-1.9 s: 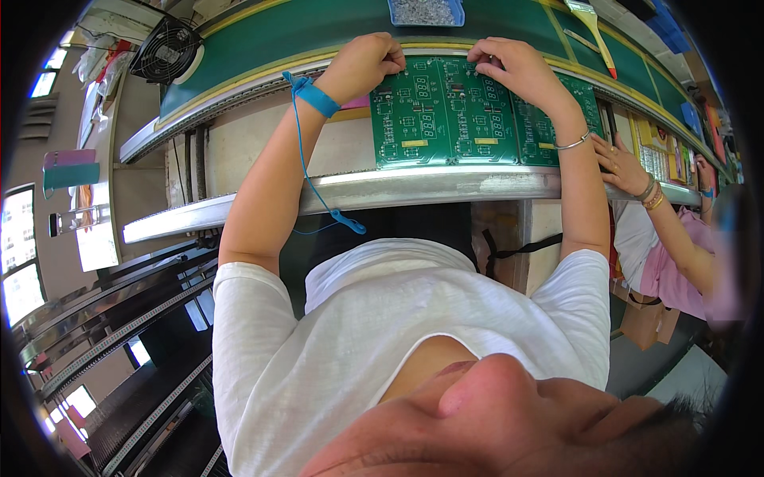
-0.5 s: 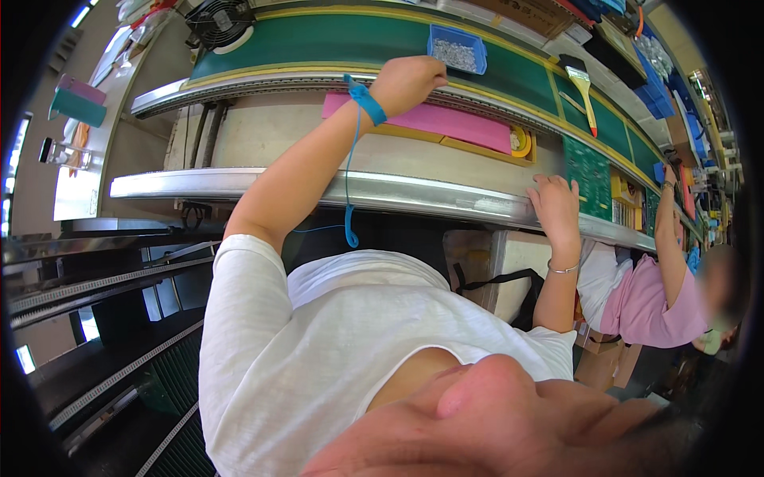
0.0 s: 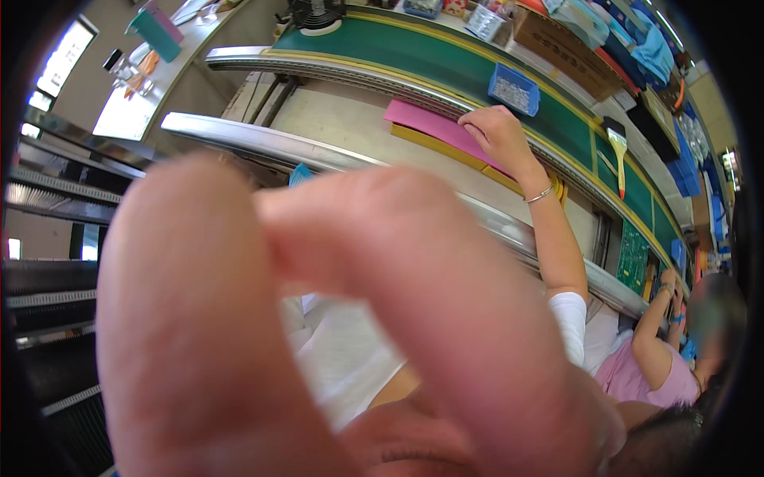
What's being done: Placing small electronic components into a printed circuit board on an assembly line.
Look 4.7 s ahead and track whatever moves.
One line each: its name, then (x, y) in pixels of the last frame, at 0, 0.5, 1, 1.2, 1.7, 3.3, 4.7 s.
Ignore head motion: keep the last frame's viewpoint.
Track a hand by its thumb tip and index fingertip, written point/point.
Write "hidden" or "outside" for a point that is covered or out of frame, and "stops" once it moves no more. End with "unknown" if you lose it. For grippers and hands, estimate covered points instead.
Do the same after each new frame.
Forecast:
green circuit board panel: hidden hidden hidden hidden (137, 318) (416, 130) (364, 120)
left hand: outside (211, 462)/outside (208, 203)/(217, 188) (158, 253)/(161, 245) (141, 313)/(145, 305) (366, 131)/(379, 131) (319, 106)/(315, 97)
right hand: (469, 133)/(467, 129) (476, 130)/(472, 125) (477, 129)/(471, 125) (467, 130)/(462, 127) (467, 133)/(462, 129) (508, 175)/(498, 165) (524, 97)/(528, 96)

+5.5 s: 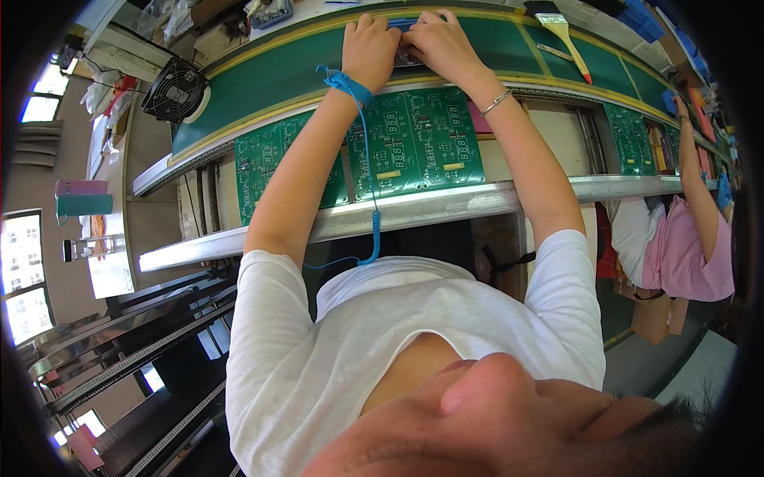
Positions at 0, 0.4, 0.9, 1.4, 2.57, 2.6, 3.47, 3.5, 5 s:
left hand: (393, 48)/(392, 43) (383, 32)/(388, 28) (398, 49)/(395, 43) (399, 43)/(402, 40) (384, 87)/(385, 87) (383, 87)/(385, 86) (388, 86)/(390, 86) (389, 87)/(391, 87) (402, 93)/(390, 91)
right hand: (413, 50)/(406, 45) (414, 45)/(412, 45) (414, 38)/(407, 32) (431, 31)/(427, 22) (462, 89)/(459, 87) (461, 89)/(459, 87) (455, 75)/(453, 70) (451, 68)/(449, 63) (445, 67)/(440, 61)

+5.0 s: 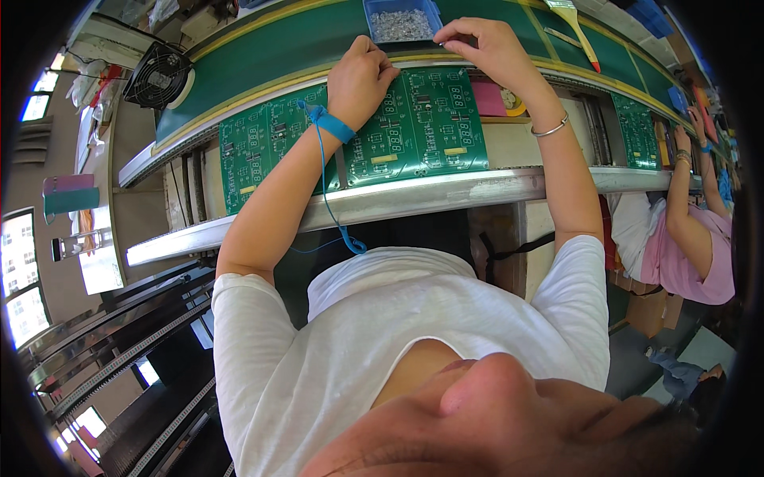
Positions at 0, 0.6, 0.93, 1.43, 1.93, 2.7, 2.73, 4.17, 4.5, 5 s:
left hand: (397, 71)/(384, 69) (391, 50)/(376, 48) (390, 21)/(390, 19) (397, 14)/(398, 10) (369, 59)/(372, 55) (371, 75)/(363, 73) (372, 76)/(362, 74) (393, 19)/(391, 17) (393, 17)/(393, 17) (360, 65)/(361, 64)
right hand: (446, 44)/(439, 37) (442, 65)/(435, 61) (437, 77)/(429, 73) (436, 80)/(430, 76) (436, 80)/(433, 77) (404, 24)/(401, 22) (405, 24)/(404, 22) (434, 32)/(431, 28) (454, 76)/(452, 71) (446, 80)/(442, 76)

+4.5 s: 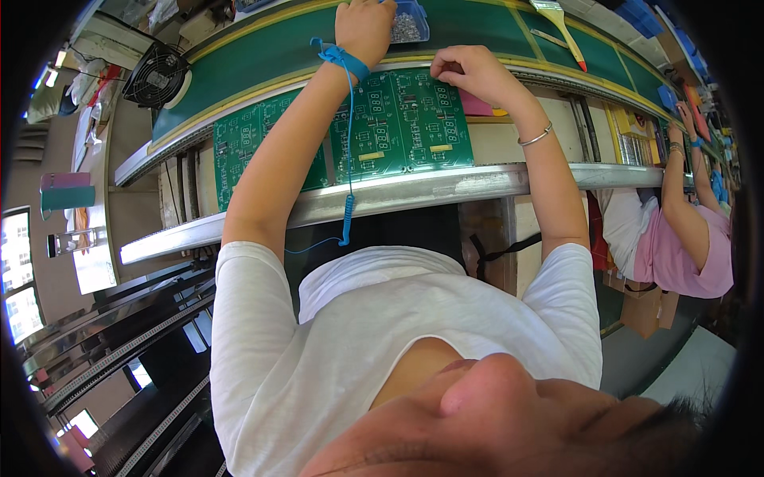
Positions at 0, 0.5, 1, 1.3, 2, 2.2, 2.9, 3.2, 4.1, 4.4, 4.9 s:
green circuit board panel: (400, 122) (400, 122) (400, 122) (400, 122) (400, 122) (400, 122) (429, 123) (483, 113) (531, 115) stops
green circuit board panel: (269, 145) (269, 145) (269, 145) (269, 145) (269, 145) (269, 145) (301, 139) (363, 126) (417, 121) stops
left hand: (383, 21)/(383, 21) (350, 67)/(351, 65) (353, 78)/(357, 75) (351, 82)/(346, 80) (362, 86)/(352, 86) (358, 86)/(350, 84) (312, 134)/(281, 118) (354, 149)/(340, 116) (393, 20)/(389, 21) (388, 15)/(385, 15) (389, 70)/(391, 71)
right hand: (441, 77)/(439, 72) (433, 80)/(430, 77) (433, 79)/(430, 73) (436, 66)/(436, 65) (440, 66)/(445, 70) (438, 62)/(438, 65) (448, 63)/(449, 62) (421, 61)/(424, 60) (452, 65)/(450, 61) (456, 66)/(451, 62) (464, 67)/(459, 64)

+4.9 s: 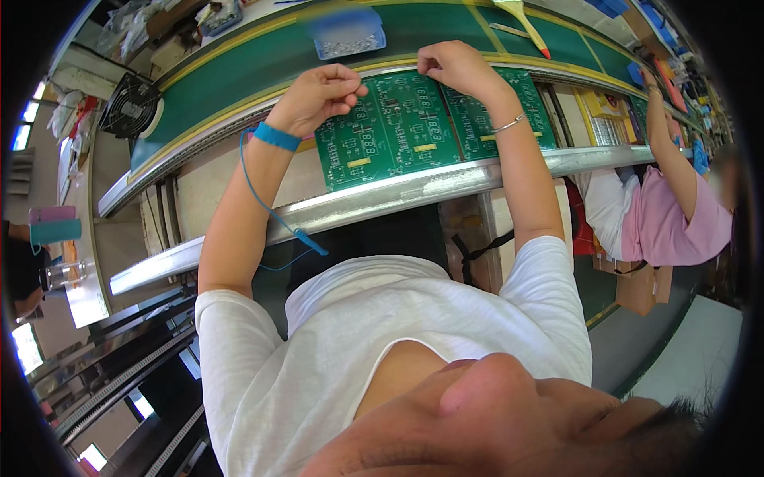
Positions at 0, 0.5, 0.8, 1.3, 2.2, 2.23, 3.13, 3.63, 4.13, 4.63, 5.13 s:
left hand: (356, 81)/(359, 81) (342, 78)/(347, 77) (322, 60)/(327, 59) (346, 67)/(345, 69) (358, 76)/(359, 84) (359, 74)/(361, 82) (367, 80)/(359, 82) stops
right hand: (431, 70)/(426, 68) (415, 74)/(411, 70) (410, 57)/(405, 54) (406, 49)/(401, 43) (349, 39)/(352, 42) (351, 37)/(354, 39) (406, 51)/(402, 46) (409, 63)/(404, 62) (411, 68)/(401, 65) (414, 80)/(410, 76) (409, 85)/(404, 83)

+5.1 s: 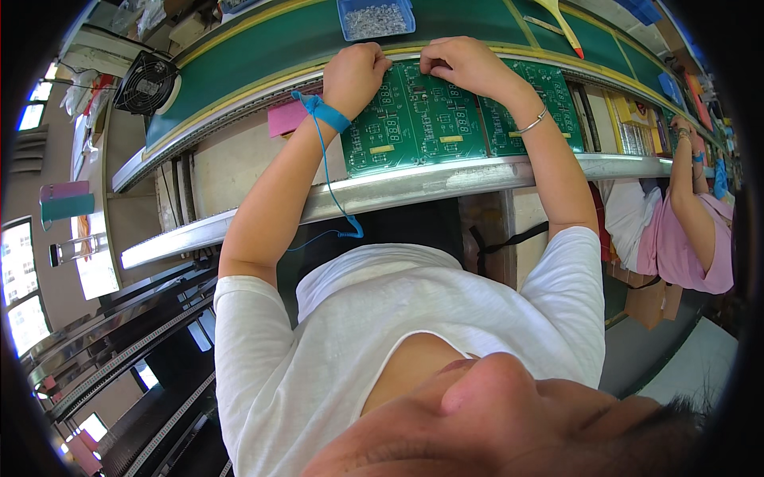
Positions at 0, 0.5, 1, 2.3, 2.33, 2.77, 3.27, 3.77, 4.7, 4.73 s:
left hand: (389, 62)/(378, 63) (388, 63)/(378, 63) (389, 64)/(378, 65) (336, 62)/(346, 63) (343, 61)/(353, 63) (357, 67)/(367, 66) (359, 66)/(364, 66) (370, 74)/(362, 70) (361, 22)/(354, 20) (359, 23)/(353, 21)
right hand: (432, 71)/(428, 68) (431, 71)/(426, 67) (434, 58)/(428, 51) (416, 54)/(408, 50) (422, 52)/(414, 48) (435, 50)/(431, 47) (437, 46)/(430, 41) (436, 47)/(430, 43) (439, 55)/(440, 51) (440, 57)/(440, 52)

